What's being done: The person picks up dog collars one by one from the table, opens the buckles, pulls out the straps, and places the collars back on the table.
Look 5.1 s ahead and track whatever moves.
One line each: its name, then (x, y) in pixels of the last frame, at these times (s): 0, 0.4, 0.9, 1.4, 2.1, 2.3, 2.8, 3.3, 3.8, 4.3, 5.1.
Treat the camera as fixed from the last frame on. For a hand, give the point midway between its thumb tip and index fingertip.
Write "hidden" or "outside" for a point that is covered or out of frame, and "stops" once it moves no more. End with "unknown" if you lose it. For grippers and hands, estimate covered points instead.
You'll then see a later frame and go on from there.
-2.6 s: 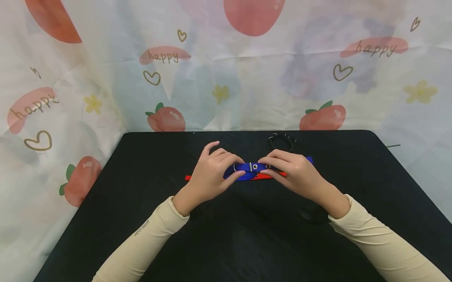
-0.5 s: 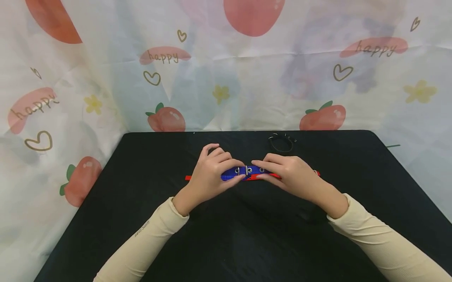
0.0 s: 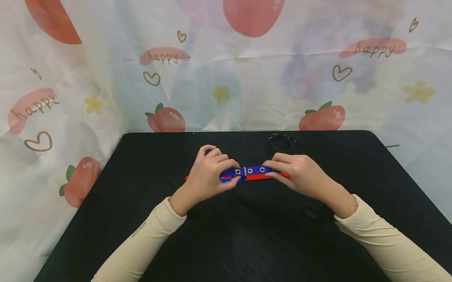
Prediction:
left hand: (246, 172) (246, 171) (250, 172) (249, 173) (254, 174) (257, 175) (258, 175) (259, 176) (259, 175) (257, 175) (249, 176)
right hand: (274, 172) (269, 173) (263, 174) (267, 174) (271, 176) (268, 178) (266, 177) (265, 177) (266, 176) (271, 175) (273, 174)

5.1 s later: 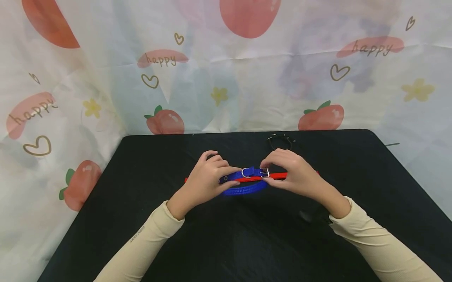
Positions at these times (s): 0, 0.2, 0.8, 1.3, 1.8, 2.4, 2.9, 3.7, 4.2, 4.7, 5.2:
blue dog collar: (246, 179) (243, 183) (241, 183) (237, 179) (236, 188) (234, 206) (236, 226) (241, 203) (248, 179) (255, 170) (259, 167)
left hand: (248, 177) (249, 176) (253, 174) (250, 173) (251, 174) (253, 176) (253, 171) (234, 208) (208, 185) (206, 168) (209, 168)
right hand: (271, 174) (265, 176) (266, 177) (268, 178) (268, 188) (267, 187) (266, 181) (281, 167) (299, 161) (311, 158) (308, 164)

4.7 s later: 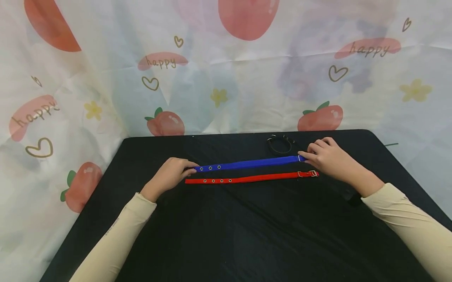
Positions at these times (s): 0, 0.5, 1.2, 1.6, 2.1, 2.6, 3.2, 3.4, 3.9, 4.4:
black dog collar: (280, 144) (280, 144) (280, 144) (280, 144) (280, 144) (283, 140) (272, 135) (265, 145) (259, 175) (256, 184)
left hand: (206, 169) (209, 169) (203, 168) (214, 155) (266, 141) (279, 145) (269, 137) (263, 151) (253, 183) (258, 190)
right hand: (310, 158) (307, 164) (314, 166) (318, 154) (302, 140) (299, 146) (291, 136) (285, 147) (278, 178) (274, 183)

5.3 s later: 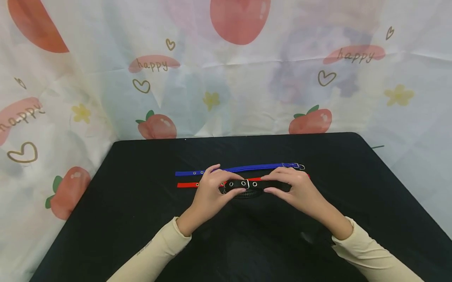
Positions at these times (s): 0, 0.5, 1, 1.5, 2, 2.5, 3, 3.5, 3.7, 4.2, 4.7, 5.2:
black dog collar: (247, 187) (247, 187) (247, 189) (247, 189) (248, 185) (237, 180) (247, 183) (247, 187) stops
left hand: (252, 185) (252, 186) (256, 189) (258, 187) (259, 187) (242, 176) (242, 182) (251, 188) (249, 187) (244, 183) (247, 186) (251, 186)
right hand: (269, 186) (271, 186) (268, 188) (265, 187) (261, 197) (268, 198) (277, 179) (262, 190) (261, 190) (265, 189) (268, 188) (262, 188)

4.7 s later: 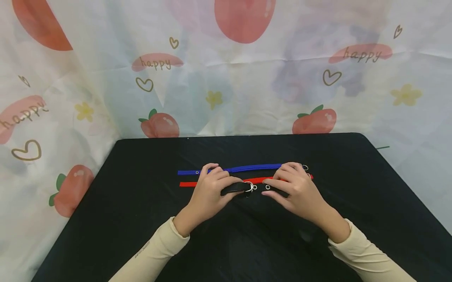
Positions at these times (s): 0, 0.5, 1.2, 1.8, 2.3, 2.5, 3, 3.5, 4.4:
right hand: (271, 189) (266, 188) (268, 187) (267, 188) (265, 188) (262, 190) (264, 189) (262, 189) (270, 185)

